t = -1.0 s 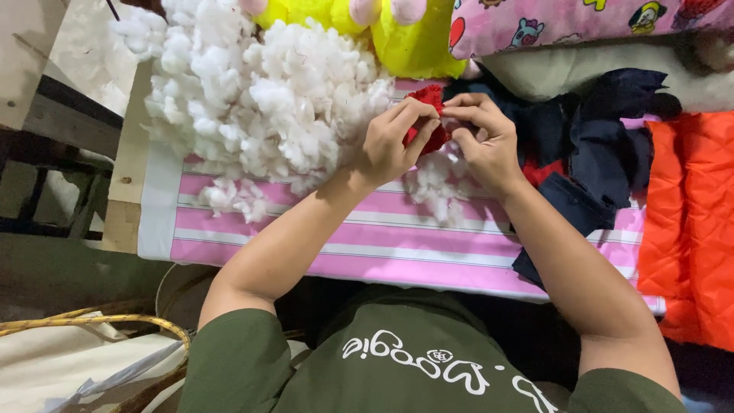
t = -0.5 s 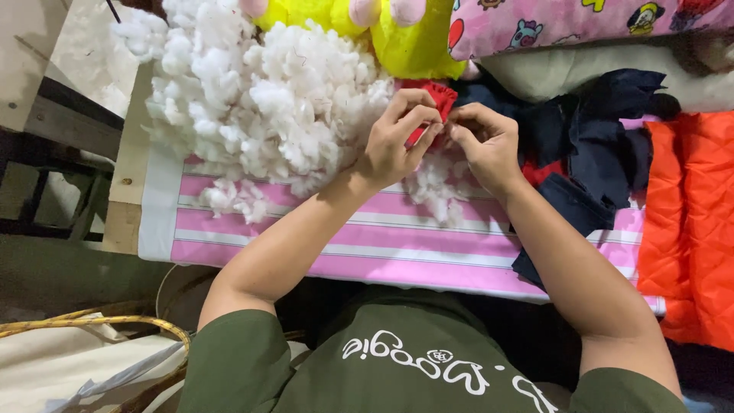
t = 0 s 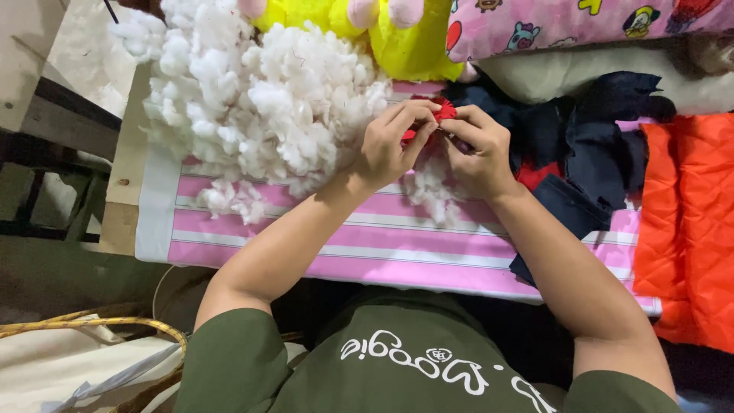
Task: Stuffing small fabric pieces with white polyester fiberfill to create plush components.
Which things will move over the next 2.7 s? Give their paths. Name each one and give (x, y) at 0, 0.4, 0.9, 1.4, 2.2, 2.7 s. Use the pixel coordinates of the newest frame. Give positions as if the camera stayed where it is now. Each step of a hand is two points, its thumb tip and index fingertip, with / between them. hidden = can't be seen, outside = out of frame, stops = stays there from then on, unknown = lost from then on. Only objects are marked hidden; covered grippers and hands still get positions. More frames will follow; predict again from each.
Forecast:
small red fabric piece: (434, 117) (433, 119) (444, 115) (440, 115) (436, 141) (434, 147)
left hand: (435, 119)/(433, 122) (434, 118)/(434, 122) (439, 127)/(452, 116) (436, 124)/(448, 109) (441, 130)/(443, 114) (436, 127)/(438, 119)
right hand: (439, 126)/(434, 125) (448, 129)/(437, 124) (452, 121)/(446, 118) (450, 119)/(453, 107) (453, 133)/(447, 118) (454, 138)/(440, 125)

